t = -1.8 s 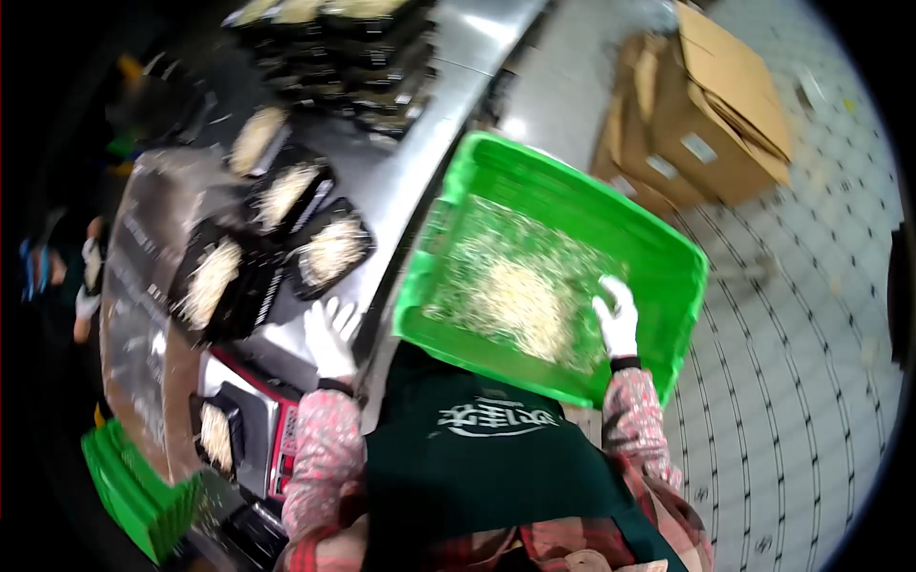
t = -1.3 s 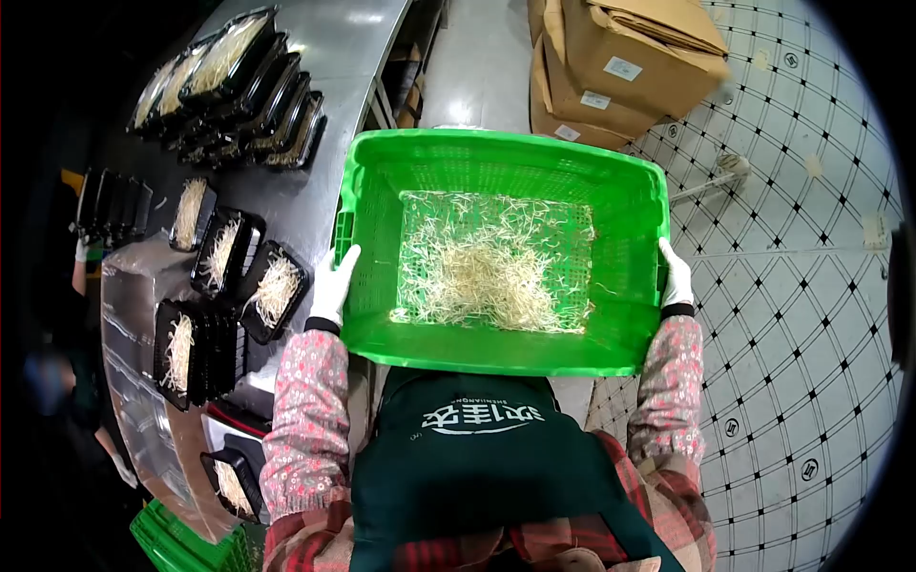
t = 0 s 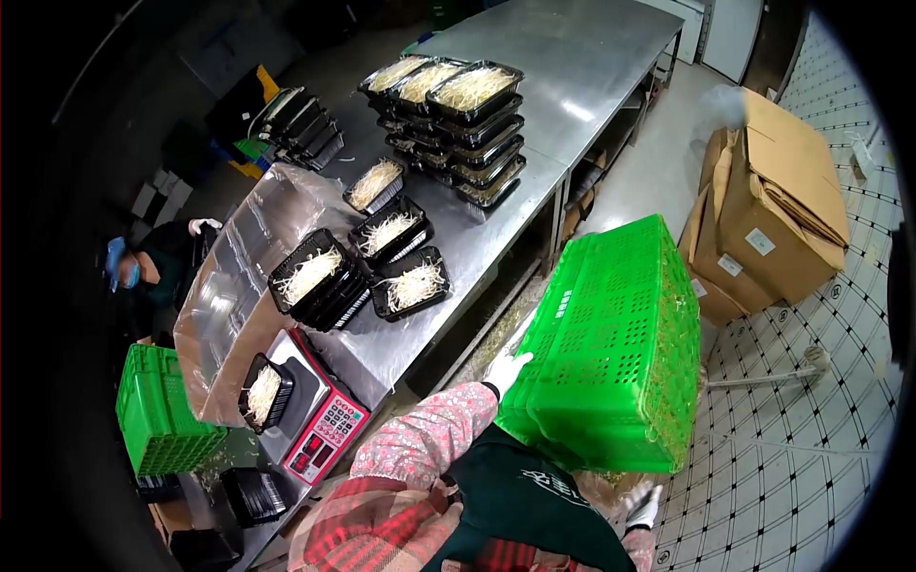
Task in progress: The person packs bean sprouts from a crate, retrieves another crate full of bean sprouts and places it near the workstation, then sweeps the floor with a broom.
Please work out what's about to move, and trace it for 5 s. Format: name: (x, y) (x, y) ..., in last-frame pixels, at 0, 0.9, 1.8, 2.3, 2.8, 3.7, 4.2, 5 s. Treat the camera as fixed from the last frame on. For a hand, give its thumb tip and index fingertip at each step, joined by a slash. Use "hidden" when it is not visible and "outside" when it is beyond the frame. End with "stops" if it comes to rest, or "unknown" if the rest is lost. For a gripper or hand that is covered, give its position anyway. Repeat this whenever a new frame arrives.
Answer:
green perforated plastic crate: (608, 347) (693, 321) (752, 296) (748, 318) (725, 370) (638, 375) (639, 378) (673, 355)
left hand: (529, 355)/(520, 363) (566, 351)/(579, 354) (605, 317)/(623, 321) (625, 357)/(630, 356) (488, 337)/(495, 340) (547, 317)/(527, 313) (544, 308)/(537, 321) (532, 309)/(546, 320)
right hand: (658, 485)/(644, 480) (735, 474)/(731, 451) (725, 479)/(719, 456) (783, 458)/(773, 446) (792, 431)/(797, 442) (644, 504)/(664, 485) (746, 426)/(747, 428) (714, 476)/(725, 480)

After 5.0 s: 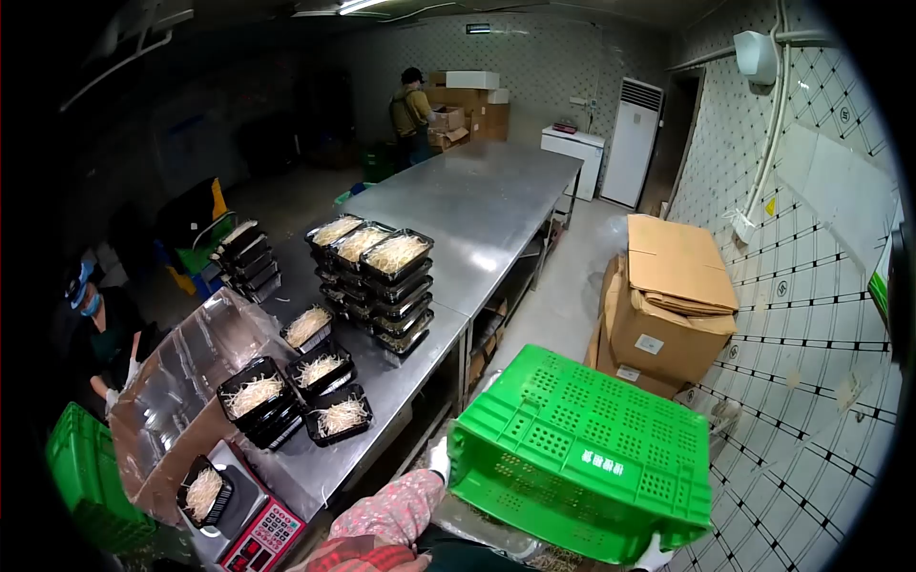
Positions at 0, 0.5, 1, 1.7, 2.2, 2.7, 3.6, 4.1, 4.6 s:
green perforated plastic crate: (580, 455) (568, 478) (621, 373) (562, 470) (559, 480) (641, 319) (591, 479) (586, 533) outside
left hand: (444, 435)/(458, 443) (436, 452)/(451, 462) (415, 384)/(441, 375) (429, 463)/(443, 471) (427, 450)/(440, 463) (455, 369)/(463, 352) (498, 397)/(510, 405) (514, 406)/(523, 406) unknown
right hand: (652, 534)/(667, 534) (645, 550)/(654, 551) (733, 504)/(733, 496) (640, 544)/(657, 542) (653, 533)/(666, 535) (763, 474)/(765, 467) (647, 548)/(649, 551) outside unknown

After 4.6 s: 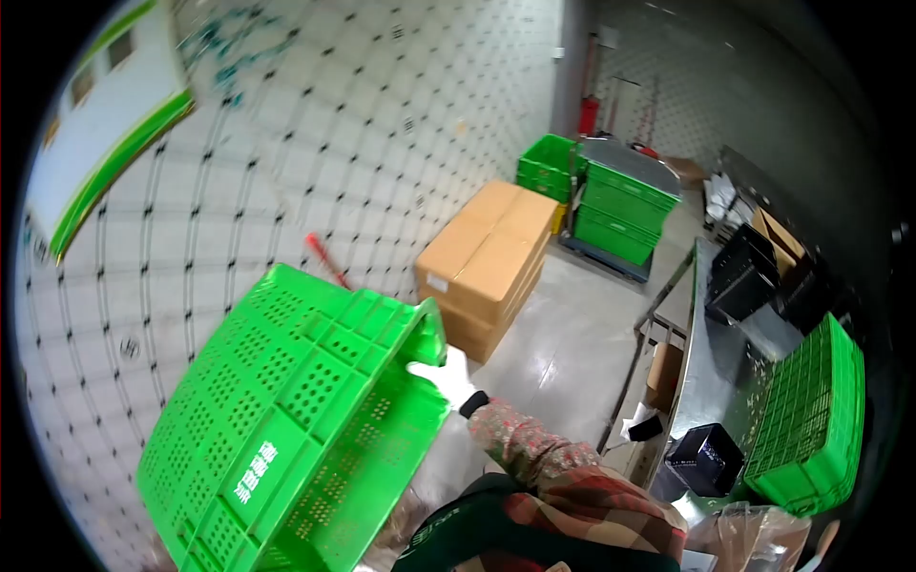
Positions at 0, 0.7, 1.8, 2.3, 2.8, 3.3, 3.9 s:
green perforated plastic crate: (365, 475) (539, 246) (588, 125) (563, 106) (560, 99) (562, 102) (575, 91)
platform trolley with metal handle: (601, 255) (601, 255) (601, 255) (571, 176) (588, 221) (579, 191) (598, 172)

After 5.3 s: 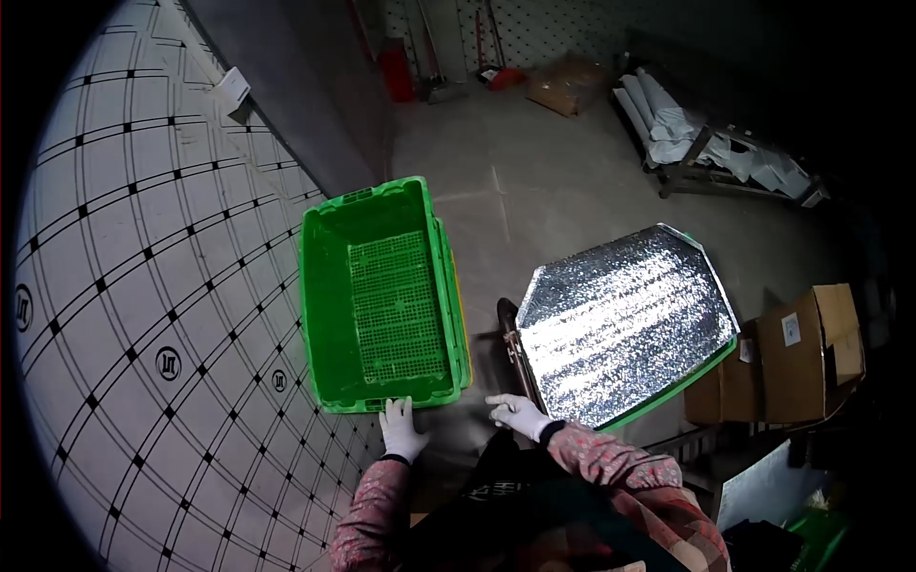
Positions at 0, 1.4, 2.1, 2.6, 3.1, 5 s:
green perforated plastic crate: (384, 297) (398, 311) stops
silver foil cover sheet: (623, 326) (626, 334) (648, 340) (406, 474) (401, 537) (401, 537)
platform trolley with metal handle: (515, 350) (515, 350) (515, 350) (515, 350) (515, 350) (535, 344)
left hand: (424, 429)/(406, 397) (552, 419)/(550, 408) (596, 417)/(592, 408) (441, 571)/(439, 567) outside (528, 346)/(514, 320)
right hand: (493, 413)/(488, 401) (601, 418)/(594, 431) (649, 445)/(642, 445) (623, 442)/(621, 443) (581, 470)/(581, 472) (647, 393)/(641, 391)

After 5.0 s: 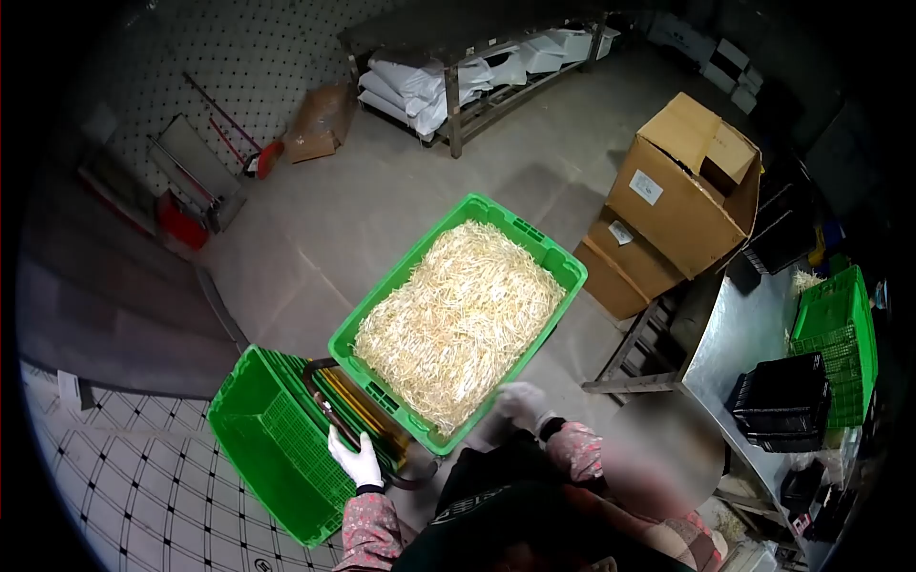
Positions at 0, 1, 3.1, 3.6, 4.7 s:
green crate full of bean sprouts: (458, 323) (462, 336) (516, 370) (533, 376) (543, 370)
left hand: (361, 435)/(333, 426) (374, 401)/(385, 411) (511, 484)/(529, 472) (542, 475)/(569, 463) (511, 244)/(494, 252)
right hand: (509, 387)/(502, 388) (536, 252)/(537, 245) (581, 487)/(569, 486) (595, 471)/(583, 475) (596, 452)/(592, 451)

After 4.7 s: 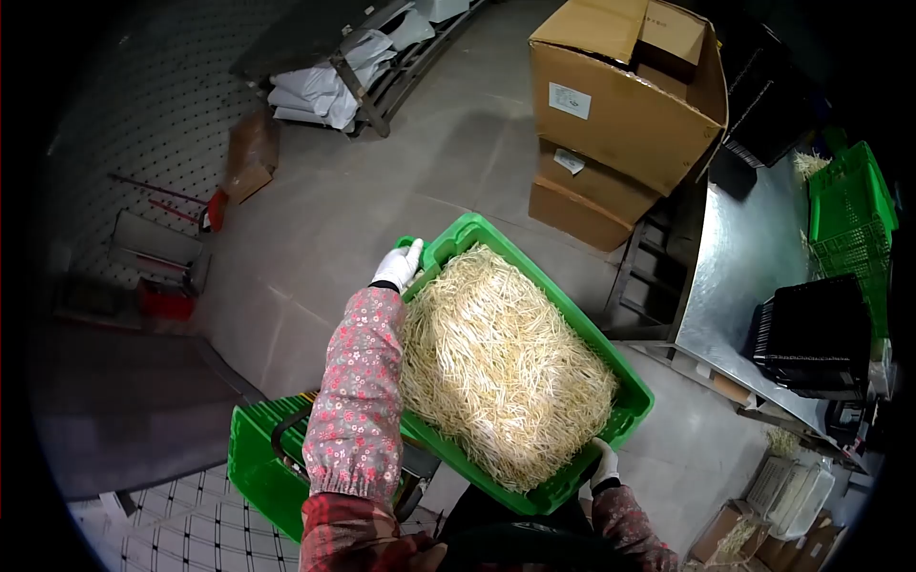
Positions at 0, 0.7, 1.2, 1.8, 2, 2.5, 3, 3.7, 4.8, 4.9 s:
green crate full of bean sprouts: (508, 365) (526, 370) (531, 331) (645, 307) (699, 295) (785, 330) (812, 315) (813, 316) (795, 300) (795, 300)
left hand: (418, 239)/(410, 251) (402, 266)/(402, 297) (450, 226)/(455, 250) (577, 213)/(573, 230) (635, 218)/(627, 231) (738, 263)/(728, 267) (777, 268)/(771, 271) (790, 271)/(783, 265) (631, 413)/(628, 417) (609, 445)/(604, 451)
right hand: (595, 438)/(592, 437) (627, 422)/(632, 422) (611, 458)/(616, 462) (644, 479)/(652, 485) (676, 474)/(683, 482) (753, 455)/(754, 461) (791, 414)/(791, 420) (807, 380)/(805, 389) (766, 374)/(761, 379) (735, 370)/(734, 373)

